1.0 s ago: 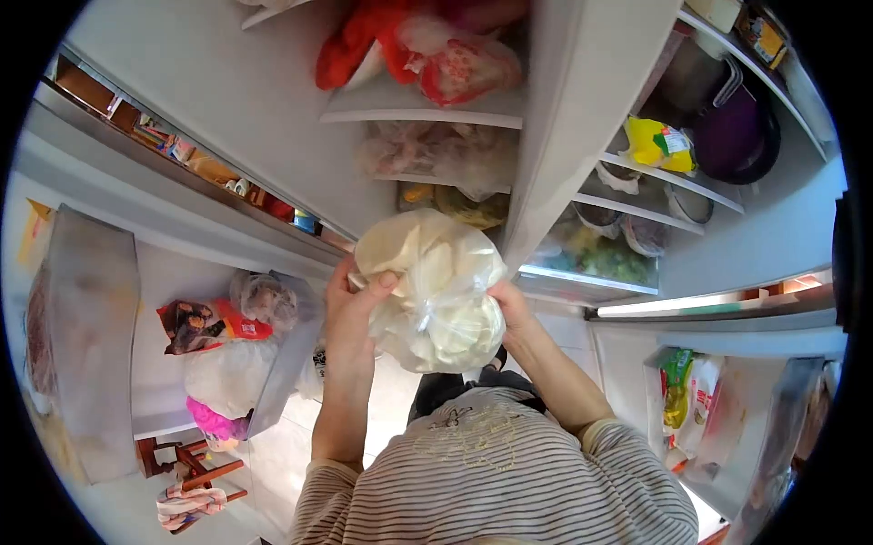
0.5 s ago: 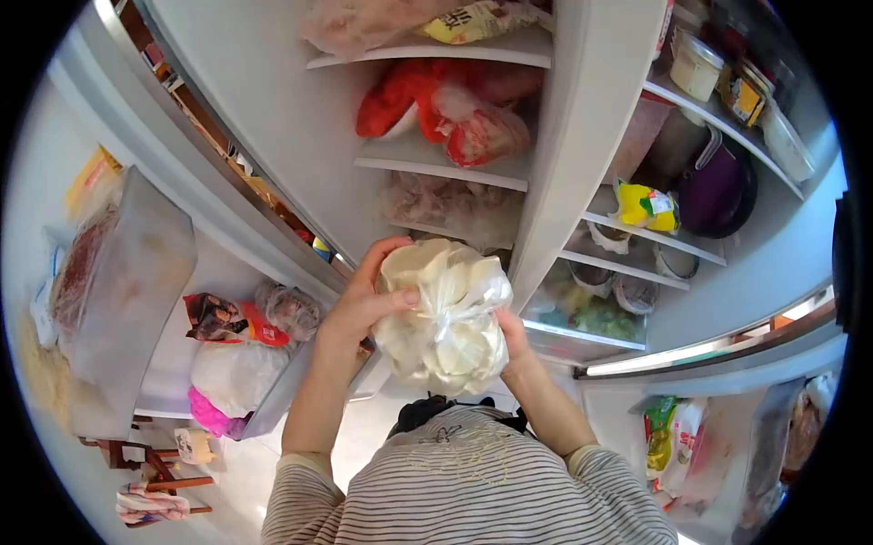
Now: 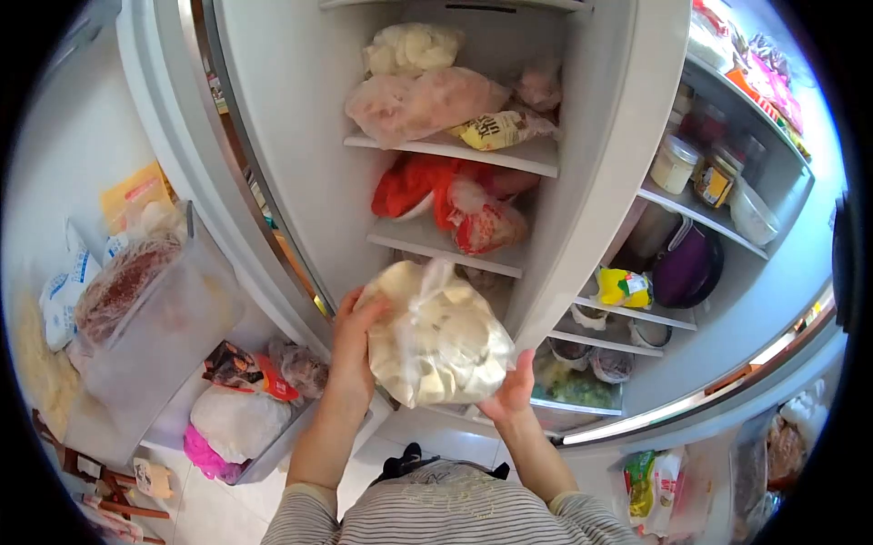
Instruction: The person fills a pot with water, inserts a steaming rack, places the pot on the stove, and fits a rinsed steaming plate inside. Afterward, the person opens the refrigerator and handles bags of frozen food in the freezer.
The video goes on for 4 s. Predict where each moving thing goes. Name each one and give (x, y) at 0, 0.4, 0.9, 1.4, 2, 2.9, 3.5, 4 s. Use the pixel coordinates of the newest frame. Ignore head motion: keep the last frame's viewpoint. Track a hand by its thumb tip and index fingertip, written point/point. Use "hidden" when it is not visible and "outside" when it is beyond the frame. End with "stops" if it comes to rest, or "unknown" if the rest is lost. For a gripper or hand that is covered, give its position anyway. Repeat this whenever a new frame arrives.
clear bag of frozen dumplings: (436, 337) (432, 235) (450, 95) (491, 70) (451, 185) (433, 434) (364, 480) (355, 488)
left hand: (383, 300)/(376, 288) (361, 246)/(355, 215) (421, 128)/(379, 110) (467, 72)/(442, 67) (435, 229)/(369, 147) (417, 416)/(414, 418) (367, 468)/(366, 474) (347, 493)/(343, 498)
right hand: (527, 350)/(476, 329) (529, 246)/(508, 196) (515, 84)/(542, 76) (552, 54)/(540, 51) (535, 224)/(505, 187) (454, 410)/(444, 403) (371, 133)/(379, 95) (387, 416)/(390, 403)

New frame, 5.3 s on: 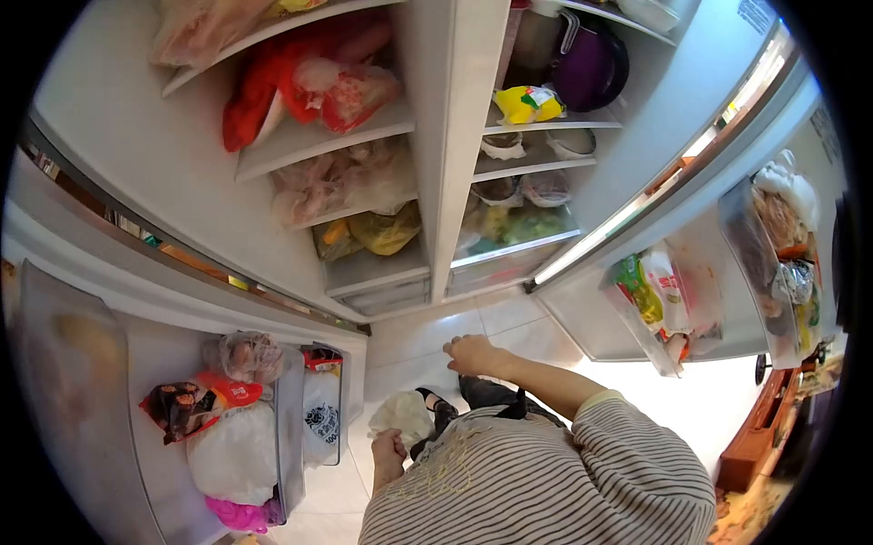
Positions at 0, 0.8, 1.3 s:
clear bag of frozen dumplings: (402, 416) (402, 413) (388, 437)
right hand: (451, 368)/(452, 353) (414, 333)/(413, 318) (254, 419)/(230, 396)

